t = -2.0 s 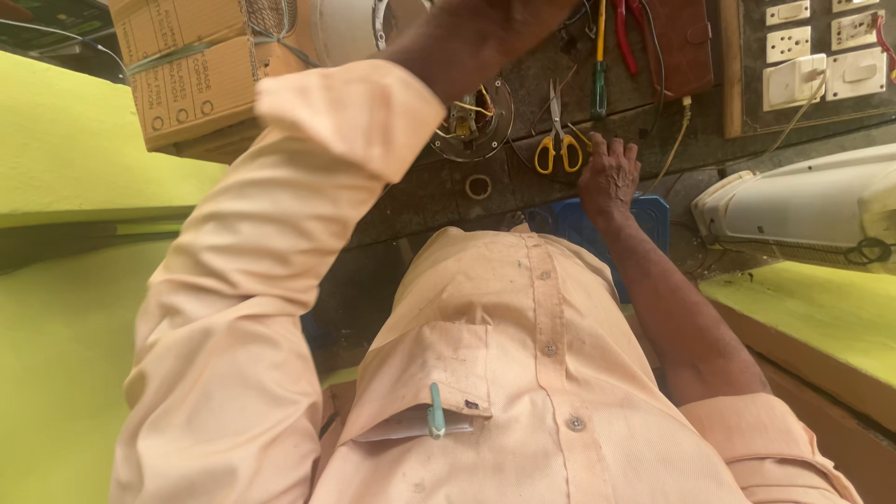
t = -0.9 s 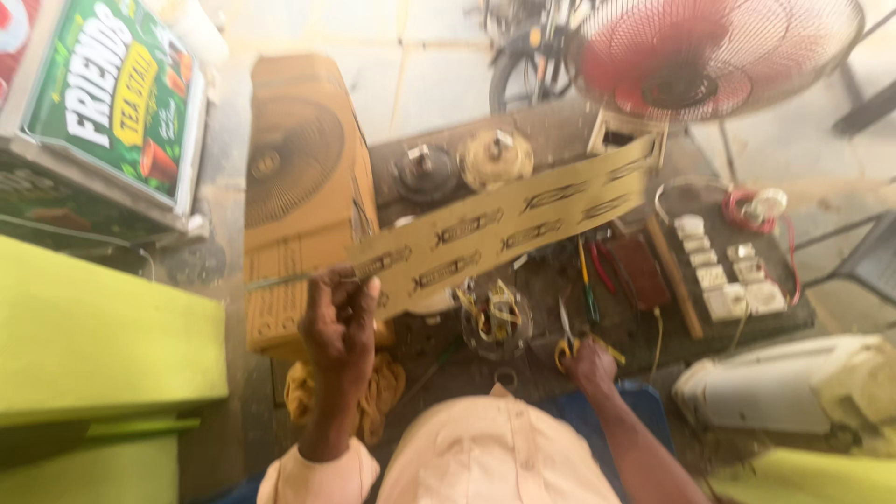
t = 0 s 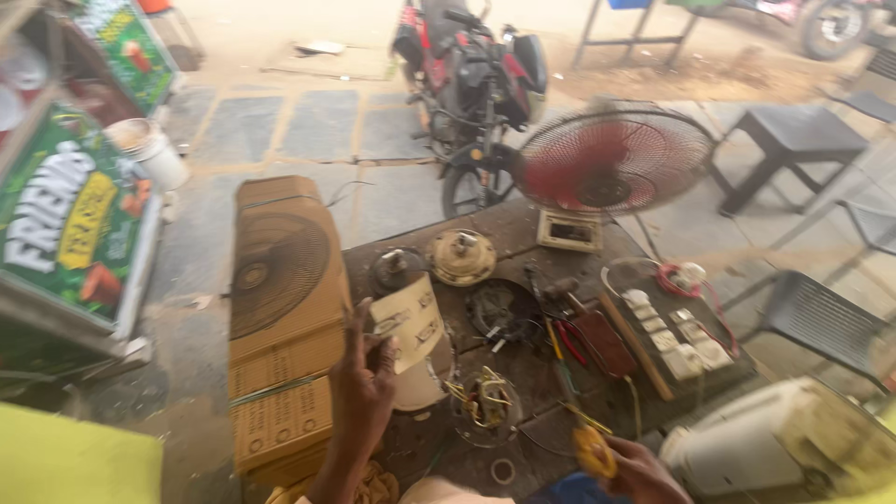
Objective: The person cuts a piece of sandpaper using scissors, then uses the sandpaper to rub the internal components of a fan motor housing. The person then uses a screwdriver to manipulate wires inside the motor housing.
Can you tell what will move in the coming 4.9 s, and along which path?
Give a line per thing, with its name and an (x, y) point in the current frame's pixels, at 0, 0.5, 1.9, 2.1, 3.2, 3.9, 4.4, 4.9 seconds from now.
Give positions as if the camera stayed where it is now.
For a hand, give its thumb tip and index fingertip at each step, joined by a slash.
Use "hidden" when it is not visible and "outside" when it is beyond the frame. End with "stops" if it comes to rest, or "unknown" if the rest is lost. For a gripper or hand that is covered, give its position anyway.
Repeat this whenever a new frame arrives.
yellow-handled scissors: (581, 423) (505, 451) (476, 442) (466, 429) (453, 425) (454, 422) (458, 419) (470, 406)
long printed sandpaper strip: (409, 322) (423, 326) (403, 330) (403, 343) (407, 345) (430, 352) (446, 359) (466, 353)
left hand: (394, 343)/(365, 302) (407, 346)/(372, 315) (390, 360)/(359, 325) (394, 365)/(362, 327) (395, 369)/(366, 329) (410, 380)/(384, 341) (425, 389)/(401, 350) (445, 374)/(427, 340)
right hand: (599, 447)/(584, 447) (538, 469)/(508, 469) (502, 464)/(478, 467) (488, 457)/(468, 455) (468, 458)/(456, 451) (465, 446)/(453, 448) (471, 437)/(451, 435) (480, 418)/(460, 417)

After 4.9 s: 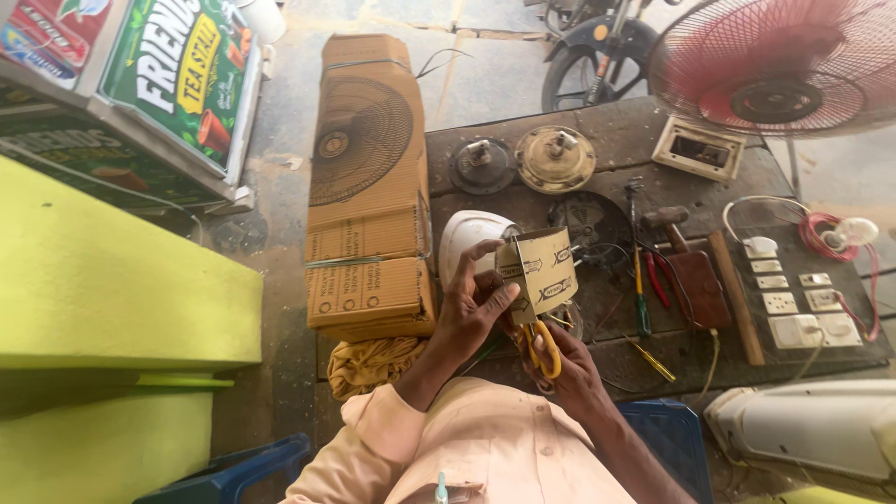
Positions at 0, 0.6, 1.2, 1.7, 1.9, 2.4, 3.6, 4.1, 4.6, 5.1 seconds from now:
yellow-handled scissors: (533, 322) (558, 320) (561, 326) (558, 314) (570, 304) (619, 280) (625, 322) (627, 323) hidden hidden
long printed sandpaper strip: (543, 272) (570, 293) (569, 300) (579, 288) (585, 286) (594, 271) (550, 269) stops
small sandpaper piece: hidden hidden hidden hidden hidden (556, 268) (509, 291) (542, 297) (585, 337) (567, 312)
left hand: (514, 288)/(501, 246) (533, 294)/(525, 259) (528, 304)/(522, 268) (542, 299)/(533, 269) (555, 288)/(547, 257) (556, 266)/(545, 239) (513, 289)/(502, 266) (544, 303)/(547, 293) (572, 352)/(578, 336) (560, 329)/(558, 319)
right hand: (542, 338)/(520, 330) (580, 329)/(554, 352) (587, 330)/(557, 356) (573, 321)/(541, 341) (582, 310)/(552, 334) (621, 289)/(602, 294) (616, 330)/(628, 323) (626, 313)/(618, 319) (594, 326)/(585, 310) (582, 330)/(564, 312)

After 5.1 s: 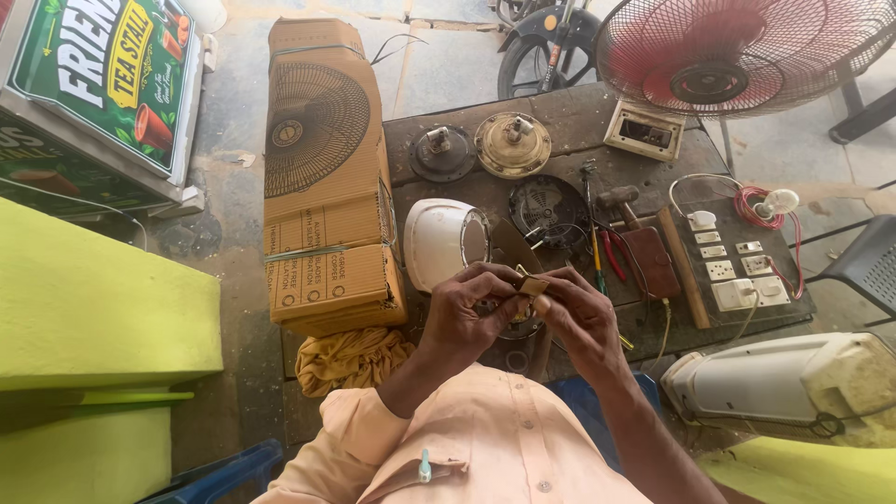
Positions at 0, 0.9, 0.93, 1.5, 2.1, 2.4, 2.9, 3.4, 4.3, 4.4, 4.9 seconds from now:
small sandpaper piece: (532, 286) (537, 277) (537, 277) (530, 278) (518, 304) (522, 301) (509, 301) (496, 304) hidden hidden hidden
left hand: (526, 303)/(523, 293) (524, 294)/(526, 277) (524, 294)/(526, 277) (520, 293)/(522, 280) (510, 320)/(510, 312) (507, 310)/(510, 305) (490, 297)/(496, 300) (482, 304)/(469, 317) (454, 334)/(446, 338) (453, 339)/(441, 343) (459, 345)/(457, 351)
right hand: (547, 302)/(529, 287) (539, 290)/(535, 273) (539, 289)/(535, 273) (536, 290)/(531, 277) (527, 314)/(529, 311) (523, 309)/(524, 306) (517, 300)/(515, 297) (510, 299)/(507, 297) (470, 333)/(472, 329) (466, 338)/(469, 335) (480, 344)/(482, 348)

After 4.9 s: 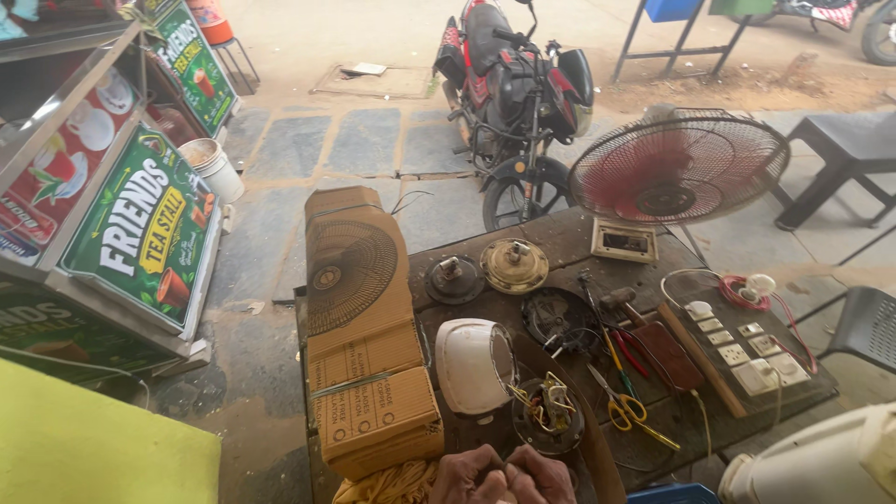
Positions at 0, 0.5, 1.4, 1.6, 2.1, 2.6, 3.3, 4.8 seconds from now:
small sandpaper piece: hidden hidden (616, 437) (623, 424) (677, 436) (647, 417) (618, 400) (602, 409)
left hand: (496, 471)/(493, 480) (524, 466)/(521, 480) (588, 430)/(587, 421) (589, 421)/(586, 415) (672, 457)/(678, 436) (647, 421)/(639, 408) (619, 409)/(617, 396) (592, 406)/(591, 392)
right hand: (513, 470)/(515, 475) (544, 466)/(545, 471) (631, 434)/(630, 426) (652, 431)/(643, 414) (675, 442)/(668, 423) (660, 429)/(640, 403) (622, 420)/(616, 399) (614, 424)/(607, 405)

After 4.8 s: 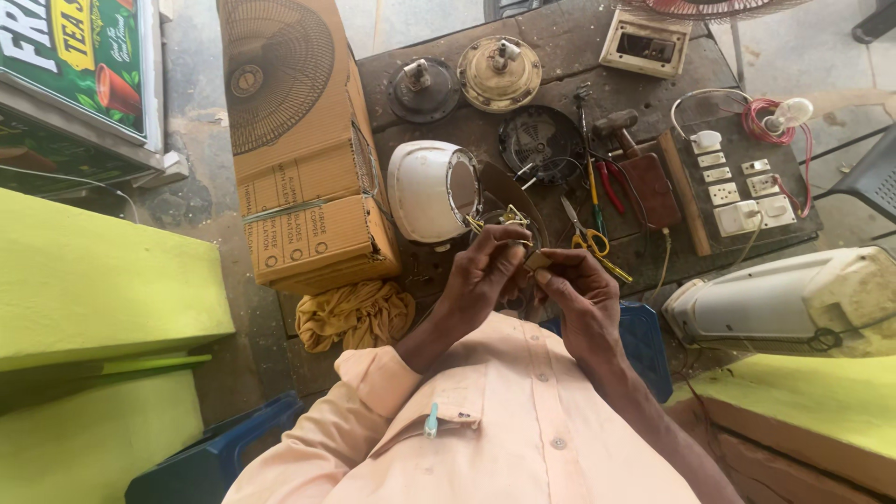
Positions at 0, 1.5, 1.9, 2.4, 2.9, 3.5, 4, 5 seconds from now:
small sandpaper piece: (535, 260) (575, 240) (579, 257) (584, 248) (585, 253) (606, 255) (633, 265) (670, 269)
left hand: (521, 257)/(525, 242) (568, 243)/(571, 239) (575, 260)/(569, 259) (577, 256)/(573, 258) (580, 253)/(578, 250) (608, 271)/(609, 247) (634, 280)/(639, 258) (659, 278)/(661, 263)
right hand: (546, 275)/(545, 255) (578, 246)/(580, 244) (582, 261)/(583, 259) (594, 253)/(595, 252) (598, 255)/(596, 250) (617, 252)/(620, 248) (642, 281)/(634, 257) (675, 280)/(674, 257)

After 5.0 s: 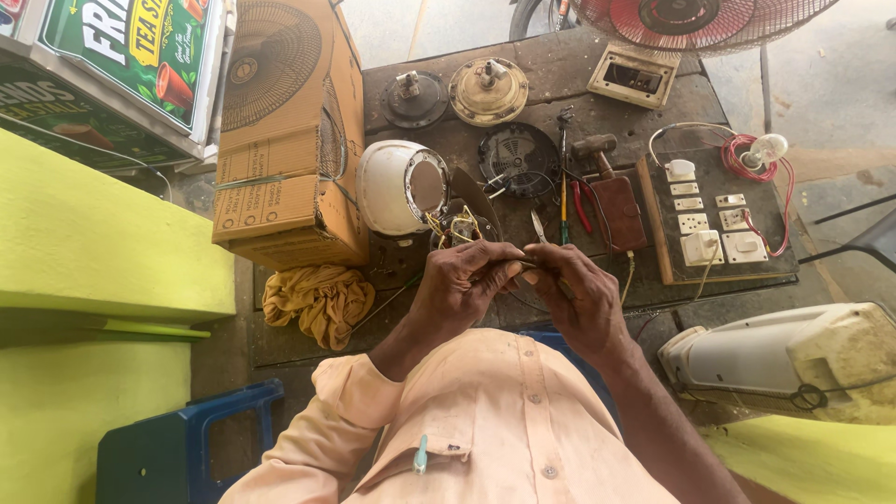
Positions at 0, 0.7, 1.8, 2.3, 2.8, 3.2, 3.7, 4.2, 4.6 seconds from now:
small sandpaper piece: (528, 262) (521, 277) (423, 295) (369, 292) (376, 291) (393, 284) (396, 282) (396, 272) (413, 235)
red-handled pliers: (582, 200) (582, 200) (582, 200) (582, 200) (582, 200) (582, 200) (570, 204) (584, 228) (527, 266)
left hand: (515, 269)/(520, 255) (514, 283)/(520, 274) (420, 302)/(418, 293) (368, 295)/(367, 291) (377, 295)/(376, 293) (394, 288)/(392, 287) (397, 287)/(394, 285) (396, 278)/(398, 276) (402, 244)/(415, 238)
right hand: (532, 273)/(533, 251) (524, 286)/(524, 282) (426, 302)/(430, 295) (564, 239)/(567, 236) (572, 217)/(587, 189) (566, 225)/(580, 193) (564, 220)/(584, 202) (591, 217)/(590, 225) (533, 297)/(526, 261)

